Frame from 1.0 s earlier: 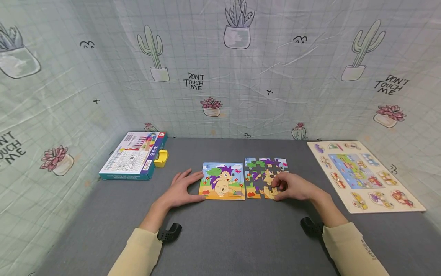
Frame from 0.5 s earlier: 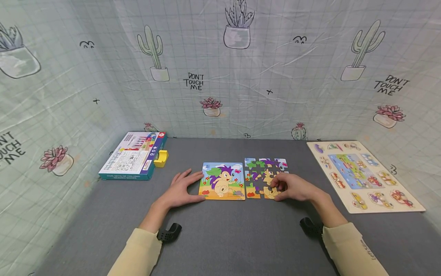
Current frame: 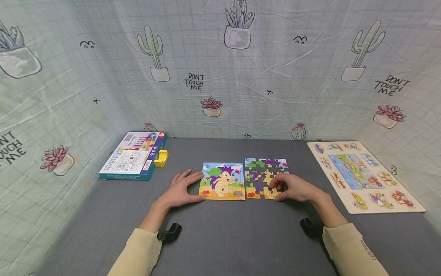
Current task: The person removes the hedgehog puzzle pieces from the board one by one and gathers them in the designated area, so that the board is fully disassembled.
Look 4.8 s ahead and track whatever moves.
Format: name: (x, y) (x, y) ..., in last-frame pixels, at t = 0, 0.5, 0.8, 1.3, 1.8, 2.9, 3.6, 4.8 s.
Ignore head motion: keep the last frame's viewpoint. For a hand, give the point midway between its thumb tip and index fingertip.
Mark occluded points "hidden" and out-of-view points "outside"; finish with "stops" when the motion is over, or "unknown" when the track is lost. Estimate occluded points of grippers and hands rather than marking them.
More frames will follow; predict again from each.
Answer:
green and orange jigsaw corner piece with gray rock: (238, 193) (238, 193) (238, 193) (238, 193) (238, 193) (237, 192) (238, 190) (241, 183)
right hand: (272, 194) (270, 187) (263, 183) (245, 178) (234, 179) (232, 190) (234, 185) (241, 176)

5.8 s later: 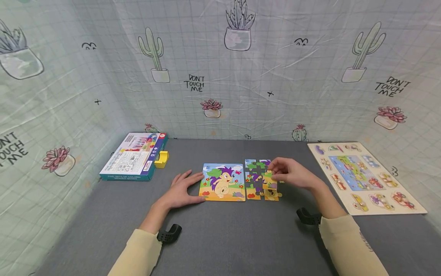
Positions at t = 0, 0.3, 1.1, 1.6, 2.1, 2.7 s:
green and orange jigsaw corner piece with gray rock: (270, 182) (277, 186) (290, 192) stops
right hand: (270, 175) (276, 178) (288, 184) (287, 188) (286, 189) (284, 194)

